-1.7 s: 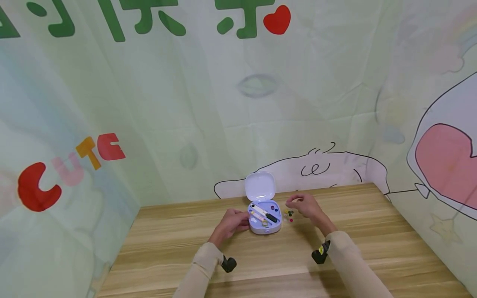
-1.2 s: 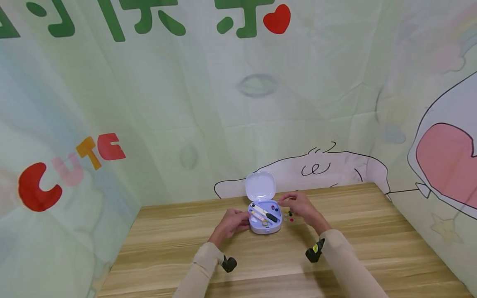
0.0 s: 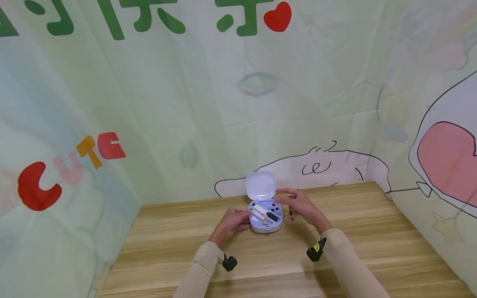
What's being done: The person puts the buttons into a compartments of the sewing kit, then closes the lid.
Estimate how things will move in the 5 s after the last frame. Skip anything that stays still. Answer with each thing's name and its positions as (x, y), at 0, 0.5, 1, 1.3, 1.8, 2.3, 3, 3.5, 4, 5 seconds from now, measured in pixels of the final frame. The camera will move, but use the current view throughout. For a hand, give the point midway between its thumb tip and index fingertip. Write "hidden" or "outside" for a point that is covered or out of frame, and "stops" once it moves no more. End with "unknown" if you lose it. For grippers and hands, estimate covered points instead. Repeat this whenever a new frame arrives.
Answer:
right hand: (267, 195) (272, 196) (278, 200) (280, 202) (282, 207) (282, 211) (285, 213) (285, 212) stops

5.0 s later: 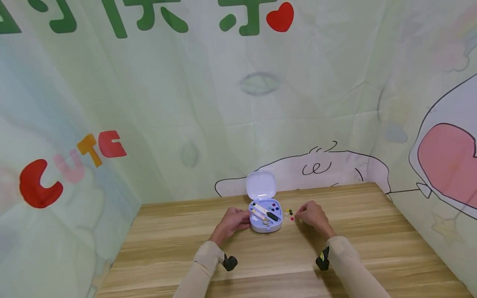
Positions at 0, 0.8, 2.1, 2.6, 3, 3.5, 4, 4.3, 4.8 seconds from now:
blue button: (294, 215) (290, 207) (274, 204) (272, 208) stops
right hand: (287, 216) (281, 205) (267, 202) (267, 198) (272, 200) (278, 205) (281, 214) (282, 217) (283, 218)

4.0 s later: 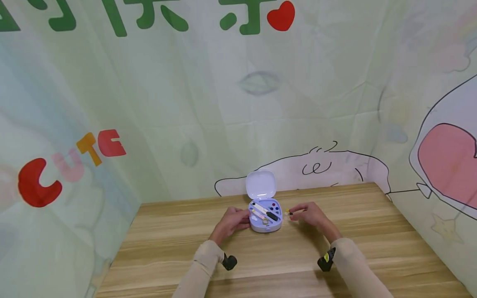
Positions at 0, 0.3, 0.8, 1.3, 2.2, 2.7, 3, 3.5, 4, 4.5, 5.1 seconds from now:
bright pink-red button: (292, 219) (292, 218) (292, 218) (292, 217) (291, 215) (285, 211) (281, 206) (276, 201) stops
right hand: (281, 214) (282, 217) (283, 218) (283, 218) (281, 216) (276, 209) (272, 205) (267, 199) (266, 195) (271, 195) (279, 202)

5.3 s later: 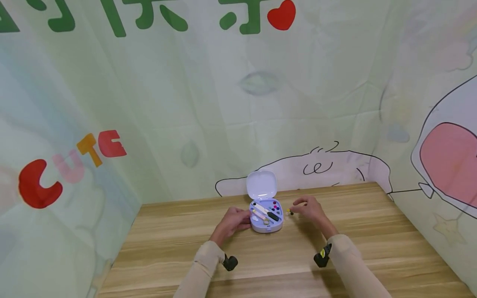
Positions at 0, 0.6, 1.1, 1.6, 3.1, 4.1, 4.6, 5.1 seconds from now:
dark green button: (292, 214) (292, 214) (293, 213) (293, 213) (293, 214) (288, 207) (282, 203) (273, 200)
right hand: (282, 206) (283, 211) (284, 211) (285, 213) (285, 215) (280, 207) (272, 201) (265, 198)

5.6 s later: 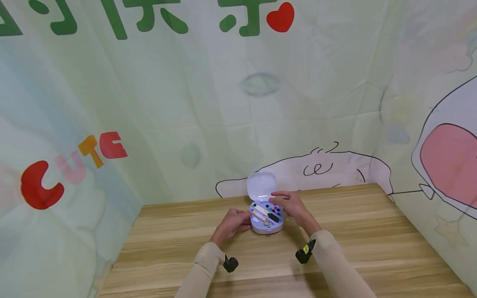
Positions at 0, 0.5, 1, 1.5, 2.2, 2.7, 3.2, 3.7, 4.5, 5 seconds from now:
green button: (291, 212) (291, 212) (291, 212) (291, 212) (291, 211) (291, 212) (291, 213) (291, 213) (288, 209) (283, 205)
right hand: (261, 196) (268, 195) (277, 200) (283, 207) (281, 211) (282, 213) (282, 213) (282, 214) (280, 207) (275, 203)

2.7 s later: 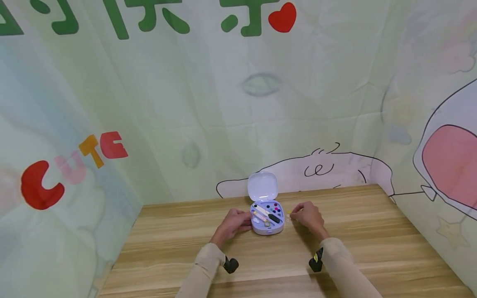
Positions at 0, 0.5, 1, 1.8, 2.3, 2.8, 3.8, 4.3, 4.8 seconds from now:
green button: (291, 213) (291, 213) (292, 214) (289, 210) (284, 206) (278, 203) (272, 205) stops
right hand: (283, 213) (283, 214) (283, 215) (280, 208) (276, 203) (270, 201) (263, 196) (268, 196) (276, 199)

